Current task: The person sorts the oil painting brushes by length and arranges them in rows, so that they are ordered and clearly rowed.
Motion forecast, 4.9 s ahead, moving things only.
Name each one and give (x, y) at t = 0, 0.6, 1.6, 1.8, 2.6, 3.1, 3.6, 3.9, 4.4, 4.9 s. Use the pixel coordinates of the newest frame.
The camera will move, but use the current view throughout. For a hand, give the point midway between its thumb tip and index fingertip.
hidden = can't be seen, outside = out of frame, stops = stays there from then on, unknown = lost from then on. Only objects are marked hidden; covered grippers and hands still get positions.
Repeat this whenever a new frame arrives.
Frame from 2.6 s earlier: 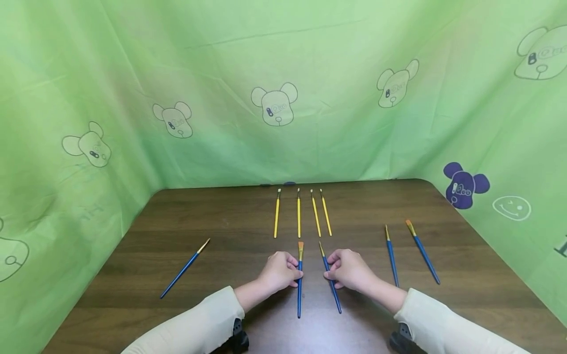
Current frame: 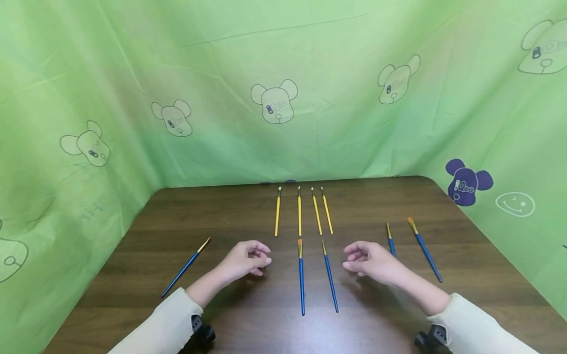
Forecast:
blue rounded-tip paintbrush: (186, 267) (186, 267) (186, 267) (186, 267) (185, 266) (185, 266) (186, 262) (194, 263) (218, 265) (250, 271)
blue orange-bristled paintbrush: (393, 253) (393, 253) (393, 253) (394, 256) (397, 257) (400, 256) (398, 254) (390, 253) (373, 258) (361, 268)
left hand: (285, 258) (227, 245) (207, 258) (208, 259) (208, 261) (208, 260) (208, 257) (216, 254) (240, 255) (271, 261)
right hand: (358, 260) (403, 242) (411, 244) (409, 244) (407, 246) (410, 247) (409, 246) (399, 243) (382, 247) (370, 257)

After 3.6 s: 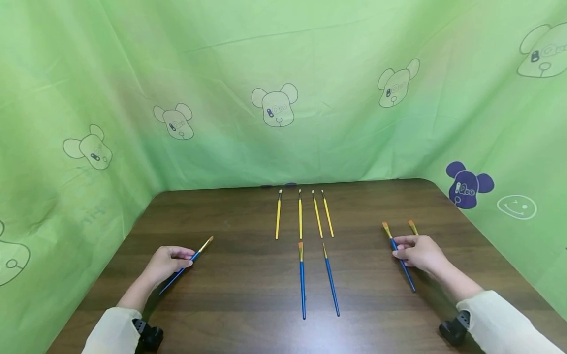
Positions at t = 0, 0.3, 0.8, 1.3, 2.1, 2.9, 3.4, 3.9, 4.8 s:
blue rounded-tip paintbrush: (187, 265) (194, 265) (219, 267) (251, 274) (270, 279) (274, 280) stops
blue orange-bristled paintbrush: (399, 257) (391, 255) (374, 261) (362, 271) (349, 279) stops
left hand: (209, 259) (216, 256) (241, 258) (272, 264) (290, 269) stops
right hand: (410, 248) (400, 245) (383, 250) (371, 260) (359, 269) stops

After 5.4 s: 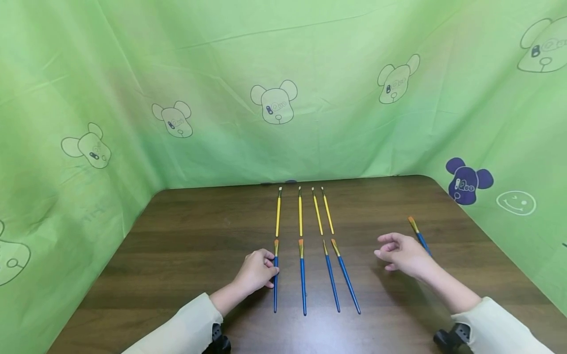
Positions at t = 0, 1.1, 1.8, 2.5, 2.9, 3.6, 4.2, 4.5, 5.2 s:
blue wide flat paintbrush: (426, 248) (426, 248) (427, 249) (428, 250) (428, 250) (404, 252) (379, 263) (374, 269) (370, 274)
right hand: (392, 247) (440, 241) (437, 241) (439, 241) (441, 242) (413, 244) (389, 256) (384, 263) (380, 268)

